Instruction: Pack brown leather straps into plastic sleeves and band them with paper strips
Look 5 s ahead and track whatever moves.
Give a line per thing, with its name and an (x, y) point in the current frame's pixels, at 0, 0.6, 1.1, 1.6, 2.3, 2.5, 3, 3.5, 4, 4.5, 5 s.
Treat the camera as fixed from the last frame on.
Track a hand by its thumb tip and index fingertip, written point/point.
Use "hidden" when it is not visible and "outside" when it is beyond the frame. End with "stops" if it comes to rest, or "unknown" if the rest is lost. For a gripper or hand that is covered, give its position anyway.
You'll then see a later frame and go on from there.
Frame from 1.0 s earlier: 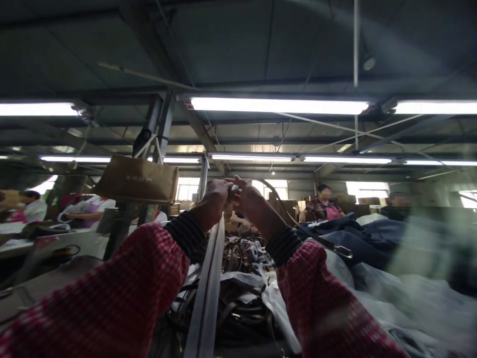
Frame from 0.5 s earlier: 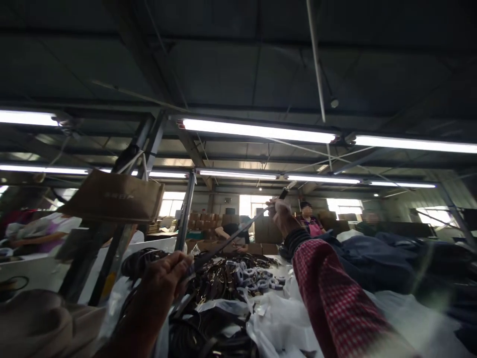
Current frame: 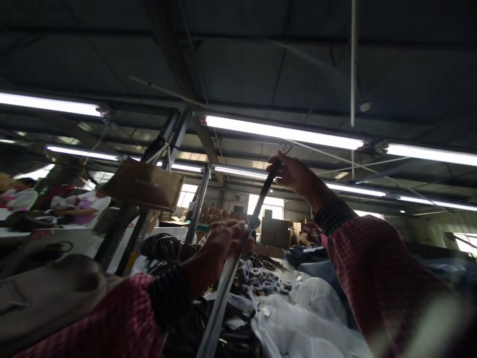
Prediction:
brown leather strap in plastic sleeve: (235, 254) (224, 261) (224, 275) (233, 315) (224, 293) (203, 304) (218, 337) outside (196, 324) (185, 305) (214, 334)
right hand: (278, 152)/(273, 163) (239, 192)/(232, 204) (233, 274)/(248, 290) (246, 304)/(253, 310) (235, 295)/(234, 316) (202, 322)/(200, 354) outside outside (211, 329)/(215, 302) (181, 356)/outside (225, 296)/(223, 295)

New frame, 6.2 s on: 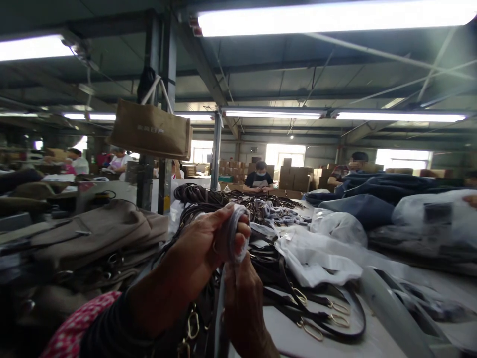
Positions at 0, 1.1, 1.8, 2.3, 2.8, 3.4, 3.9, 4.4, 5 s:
brown leather strap in plastic sleeve: (237, 234) (263, 309) (299, 335) (289, 316) (278, 324) (277, 324) (276, 307) (279, 314) (276, 308)
left hand: (233, 206)/(244, 213) (272, 341)/(255, 319) outside/(294, 355) (285, 336)/(291, 337) (265, 332)/(268, 333) (260, 324)/(262, 330) (277, 329)/(277, 326) (274, 339)/(279, 334) (273, 320)/(277, 327)
right hand: (230, 264)/(227, 249) outside/(277, 323) (311, 356)/(296, 324) (291, 348)/(294, 341) (293, 337)/(279, 318) (287, 334)/(274, 318) (280, 331)/(276, 322) (279, 340)/(282, 335) (327, 301)/(318, 286)

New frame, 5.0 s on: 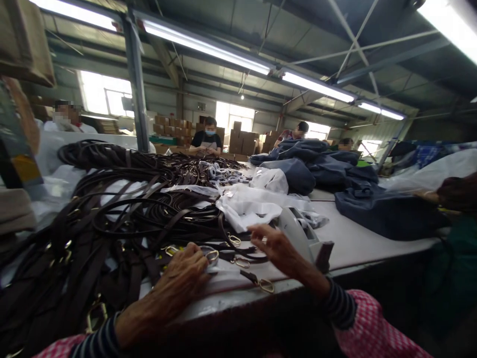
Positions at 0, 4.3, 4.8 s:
stack of paper strips: hidden (274, 185) (236, 240)
right hand: (253, 241)/(247, 232) (279, 188)/(278, 187) (245, 242)/(238, 239)

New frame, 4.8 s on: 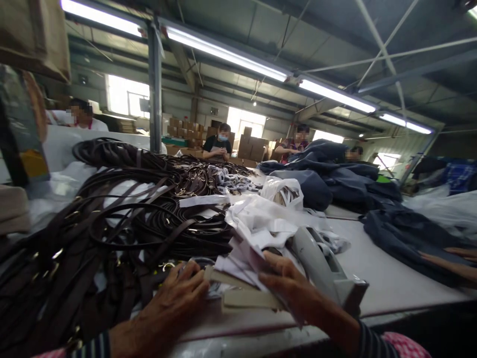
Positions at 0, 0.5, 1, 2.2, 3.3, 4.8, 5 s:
brown leather strap in plastic sleeve: (209, 285) (201, 235) (183, 213) (177, 256) (179, 253) (190, 246) (192, 243)
stack of paper strips: (248, 268) (224, 244) (227, 276) (226, 287) stops
single paper strip: hidden hidden hidden (205, 301) (222, 262) (231, 259) (233, 251)
left hand: (201, 298)/(207, 299) (205, 244)/(205, 250) (189, 205)/(186, 214) (177, 251)/(185, 255) (183, 253)/(183, 263) (190, 243)/(196, 248) (196, 238)/(200, 242)
right hand: (259, 273)/(250, 265) (236, 248)/(233, 247) (245, 264)/(230, 246) (229, 296)/(227, 304) (230, 258)/(233, 270) (223, 254)/(241, 266) (230, 242)/(241, 261)

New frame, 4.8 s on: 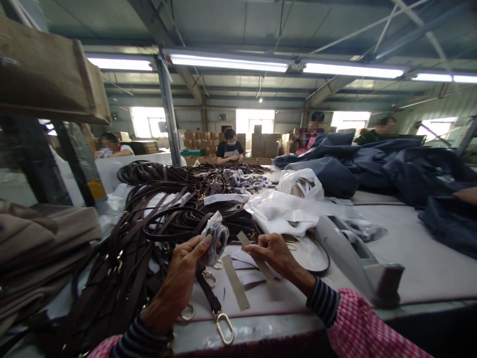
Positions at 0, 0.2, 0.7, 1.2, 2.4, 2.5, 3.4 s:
brown leather strap in plastic sleeve: (215, 240) (216, 237) (229, 244) (227, 247) (227, 279) (226, 281) (213, 278)
single paper strip: (253, 252) (254, 244) (244, 245) (232, 252) (227, 281) (226, 283) hidden
left hand: (214, 237)/(220, 241) (218, 232)/(222, 236) (227, 235)/(236, 236) (230, 242)/(237, 246) (222, 290)/(225, 298) (221, 288)/(227, 297) (211, 289)/(220, 266)
right hand: (245, 248)/(263, 257) (251, 236)/(263, 253) (249, 233)/(261, 250) (234, 248)/(244, 259) (225, 302)/(232, 309) (226, 292)/(232, 303) (218, 285)/(216, 283)

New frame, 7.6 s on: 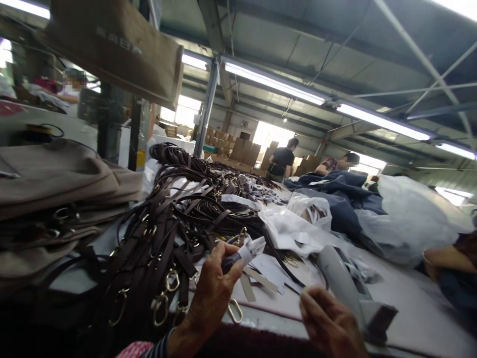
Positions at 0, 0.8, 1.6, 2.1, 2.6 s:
left hand: (245, 256)/(240, 258) (248, 256)/(244, 261) (226, 348)/(212, 330) unknown
right hand: (293, 286)/(297, 305) (252, 258)/(249, 271) unknown

